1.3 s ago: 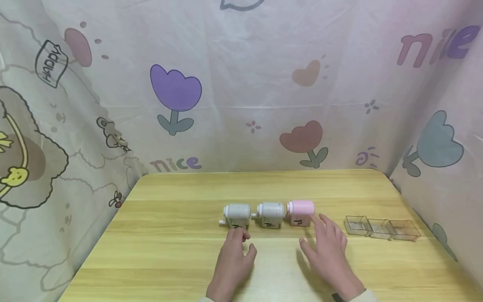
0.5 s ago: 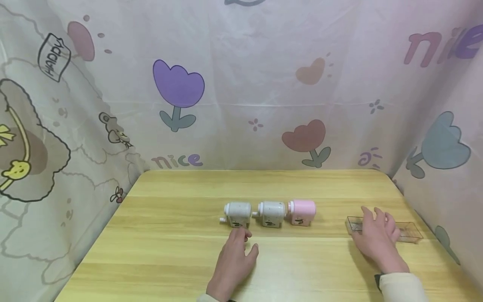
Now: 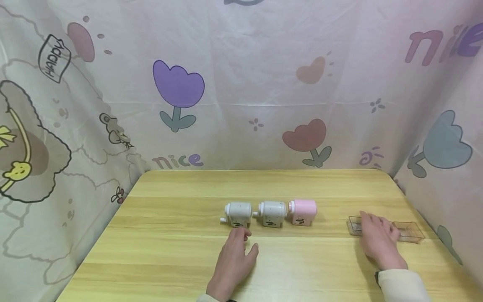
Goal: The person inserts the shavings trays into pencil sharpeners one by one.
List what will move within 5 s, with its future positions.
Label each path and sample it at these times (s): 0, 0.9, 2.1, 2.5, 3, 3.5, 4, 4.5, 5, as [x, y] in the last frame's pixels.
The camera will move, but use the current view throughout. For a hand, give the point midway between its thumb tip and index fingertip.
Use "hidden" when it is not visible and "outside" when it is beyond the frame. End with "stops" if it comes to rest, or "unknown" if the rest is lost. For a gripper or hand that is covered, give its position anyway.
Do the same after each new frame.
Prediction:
gray pencil sharpener: [239, 214] [239, 214] [239, 214] [238, 214] [238, 214] [239, 219] [251, 236] stops
clear gray shavings tray: [358, 226] [338, 237] [302, 244] stops
left hand: [249, 244] [248, 242] [238, 226] [233, 216] [233, 215] [232, 220] [243, 234] stops
right hand: [365, 224] [338, 239] [301, 248] stops

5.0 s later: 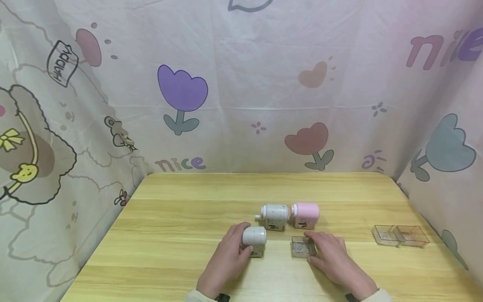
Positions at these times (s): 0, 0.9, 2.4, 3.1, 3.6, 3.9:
clear gray shavings tray: [303, 247] [291, 247] [278, 246] [273, 247] stops
right hand: [304, 249] [292, 249] [278, 247] [273, 248] stops

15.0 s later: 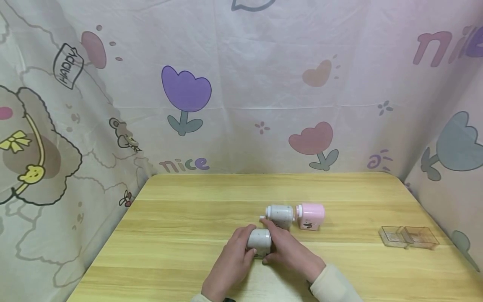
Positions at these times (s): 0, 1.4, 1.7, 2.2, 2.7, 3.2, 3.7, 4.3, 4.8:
gray pencil sharpener: [259, 242] [243, 229] stops
clear shavings tray: [393, 237] [393, 237] [393, 237] [393, 237] [392, 236] [391, 235] [392, 232] [361, 233] [335, 246]
left hand: [251, 242] [234, 226] [232, 223] [262, 241] [271, 258] [271, 260] stops
right hand: [257, 241] [272, 250] [281, 254] [329, 249] [375, 229] [393, 234] [395, 234] [358, 237] [331, 251]

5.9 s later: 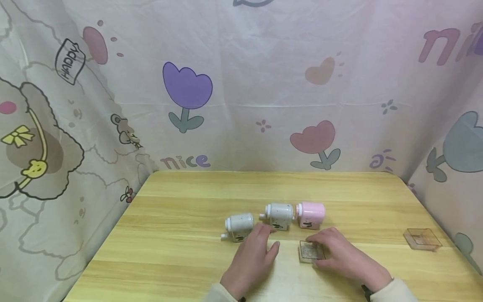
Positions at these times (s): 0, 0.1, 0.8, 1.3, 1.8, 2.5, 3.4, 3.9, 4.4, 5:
gray pencil sharpener: [280, 216] [280, 216] [280, 215] [281, 216] [282, 223] [279, 245] stops
left hand: [273, 239] [272, 231] [276, 211] [276, 212] [275, 222] [272, 243] [270, 249] stops

